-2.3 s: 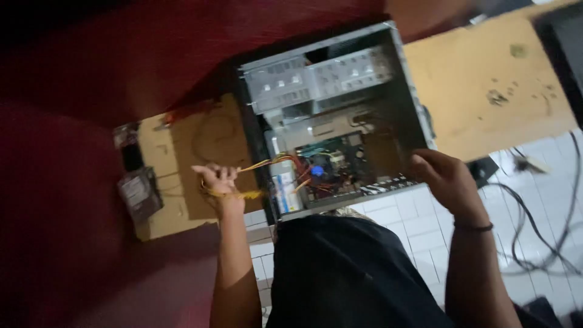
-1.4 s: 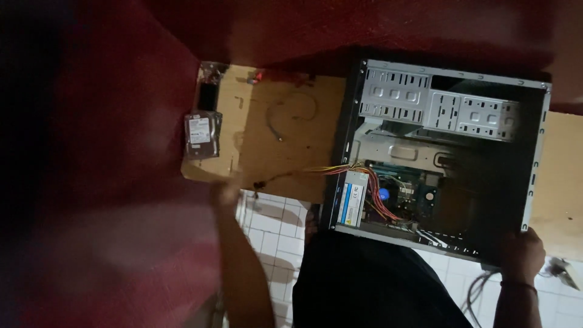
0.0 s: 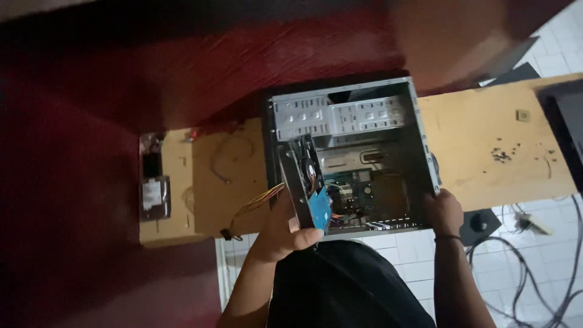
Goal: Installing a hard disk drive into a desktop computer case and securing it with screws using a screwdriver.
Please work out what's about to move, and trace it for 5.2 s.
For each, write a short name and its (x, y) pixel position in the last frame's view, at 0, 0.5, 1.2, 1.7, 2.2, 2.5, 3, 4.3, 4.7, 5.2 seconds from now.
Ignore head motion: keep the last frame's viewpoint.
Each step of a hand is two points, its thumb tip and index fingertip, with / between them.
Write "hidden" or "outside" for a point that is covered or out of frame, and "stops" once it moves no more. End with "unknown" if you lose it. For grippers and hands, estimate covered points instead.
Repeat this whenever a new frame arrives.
3.5-inch hard disk drive: (306, 185) (354, 200) (359, 202) (326, 204) (371, 225) (379, 216) (365, 206) (385, 186) (410, 176) (440, 172)
left hand: (323, 241)/(308, 177) (375, 263)/(341, 168) (355, 249)/(341, 185) (323, 232)/(325, 193) (337, 215)/(351, 205) (350, 209)/(347, 197) (341, 189)/(348, 178) (365, 164)/(362, 153) (384, 151)/(383, 138) (396, 165)/(398, 140)
right hand: (425, 192)/(432, 198) (432, 190)/(430, 198) (429, 193)/(429, 195) (428, 195)/(427, 194) (392, 236)/(390, 221) (392, 234)/(389, 223) (406, 251)/(386, 213) (415, 161)/(400, 156) (481, 188)/(418, 169) (535, 215)/(446, 167)

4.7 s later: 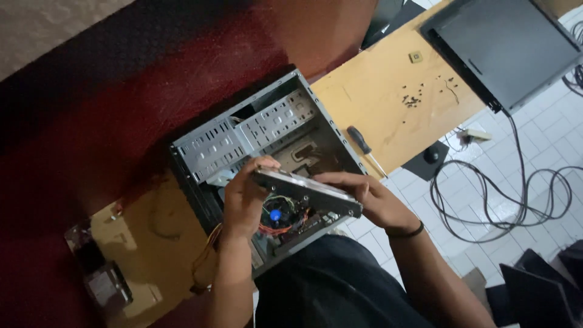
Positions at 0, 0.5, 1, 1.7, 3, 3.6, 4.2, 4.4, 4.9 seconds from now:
3.5-inch hard disk drive: (308, 192) (329, 180) (321, 196) (311, 186) (351, 169) (372, 214) (311, 176) (318, 170) (321, 144)
left hand: (275, 179)/(271, 164) (289, 189)/(281, 165) (308, 203)/(316, 181) (338, 190)/(298, 158) (364, 211)/(295, 136) (397, 239)/(366, 171) (307, 160)/(309, 170) (318, 153)/(313, 159) (350, 157)/(301, 135)
right hand: (365, 183)/(316, 178) (414, 192)/(337, 169) (344, 164)/(328, 155) (313, 167)/(310, 160) (381, 188)/(362, 176) (388, 138)/(372, 122) (355, 176)/(357, 157) (352, 179)/(353, 158) (365, 172)/(356, 157)

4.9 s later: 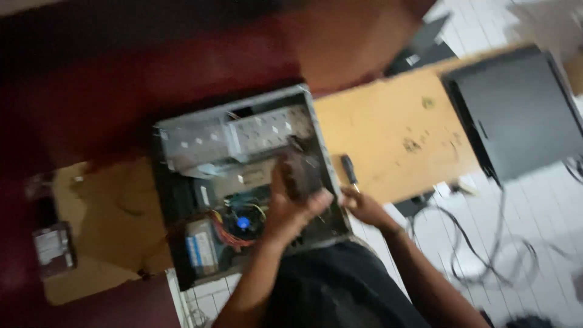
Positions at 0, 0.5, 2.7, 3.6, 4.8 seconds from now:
3.5-inch hard disk drive: (303, 175) (276, 199) (292, 191) (307, 162) (302, 148)
black-handled screwdriver: (353, 180) (353, 182) (453, 208) (441, 236) (401, 207)
left hand: (328, 199)/(287, 157) (277, 198)/(275, 187) (303, 200)/(290, 171) (319, 164)/(315, 170) (313, 151)/(309, 152)
right hand: (345, 204)/(341, 186) (347, 187)/(354, 188) (515, 189)/(499, 200) (505, 205)/(467, 220) (430, 172)/(407, 191)

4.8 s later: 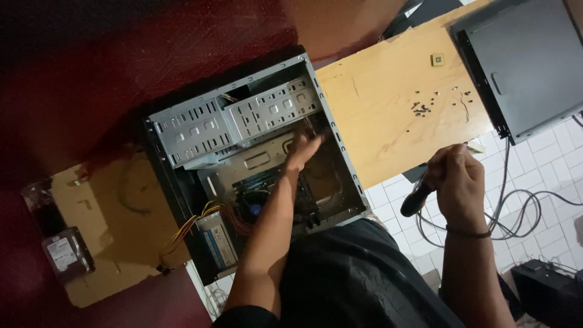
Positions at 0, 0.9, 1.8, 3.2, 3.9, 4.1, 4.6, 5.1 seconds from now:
left hand: (323, 129)/(317, 131) (321, 129)/(307, 127) (319, 125)/(311, 126) (317, 126)/(306, 121) (315, 114)/(303, 105) (319, 107)/(300, 103) (317, 128)/(298, 112) (320, 118)/(298, 107)
right hand: (460, 144)/(434, 167) (434, 148)/(412, 168) (378, 162)/(368, 178) (355, 173)/(354, 189) (356, 175)/(354, 185) (354, 175)/(355, 183) (354, 176)/(356, 188) (354, 175)/(356, 189)

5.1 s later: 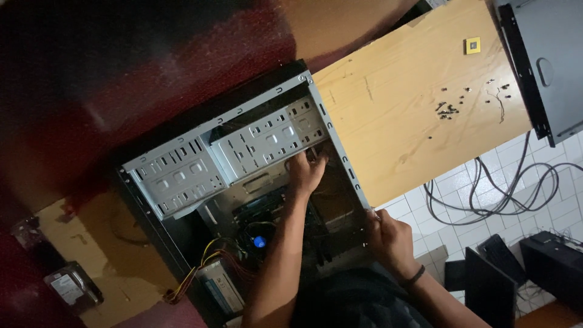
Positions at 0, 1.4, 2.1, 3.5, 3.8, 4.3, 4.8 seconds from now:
black-handled screwdriver: hidden hidden hidden (473, 117) (472, 117) (452, 114) (451, 119)
left hand: (328, 148)/(301, 128) (324, 144)/(304, 133) (323, 151)/(308, 139) (355, 203)/(342, 191) (375, 199)/(360, 186) (377, 201)/(362, 188) (379, 200)/(370, 188)
right hand: (370, 218)/(372, 230) (373, 216)/(369, 225) (388, 213)/(383, 223) (470, 118)/(465, 125) (468, 115)/(465, 122) (450, 117)/(446, 118) (450, 123)/(448, 127)

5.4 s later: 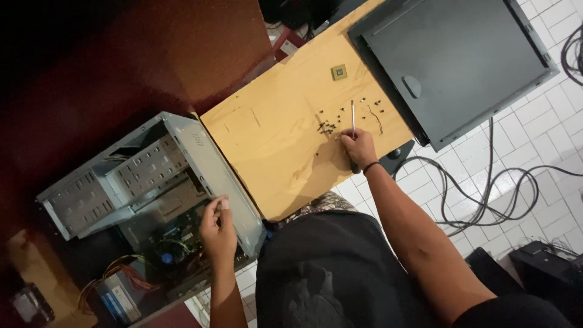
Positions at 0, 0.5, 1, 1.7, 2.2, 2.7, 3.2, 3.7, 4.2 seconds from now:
black-handled screwdriver: (353, 137) (366, 141) (337, 135) (281, 200) (209, 278) (190, 293) (183, 300) (172, 299) (174, 288)
small screw: hidden hidden hidden (259, 204) (197, 235) (115, 275) (121, 287) (102, 279) (111, 265)
left hand: (225, 205)/(226, 198) (227, 201)/(228, 195) (227, 201)/(228, 196) (257, 205)/(260, 201) (175, 232)/(180, 233) (111, 276)/(118, 270) (118, 288)/(130, 280) (92, 278)/(101, 275) (103, 266)/(117, 261)
right hand: (341, 138)/(340, 135) (351, 137)/(352, 135) (332, 141)/(334, 139) (259, 212)/(256, 208) (201, 297)/(192, 274) (190, 315)/(183, 288) (180, 323)/(177, 294) (169, 321)/(166, 290) (169, 311)/(172, 281)

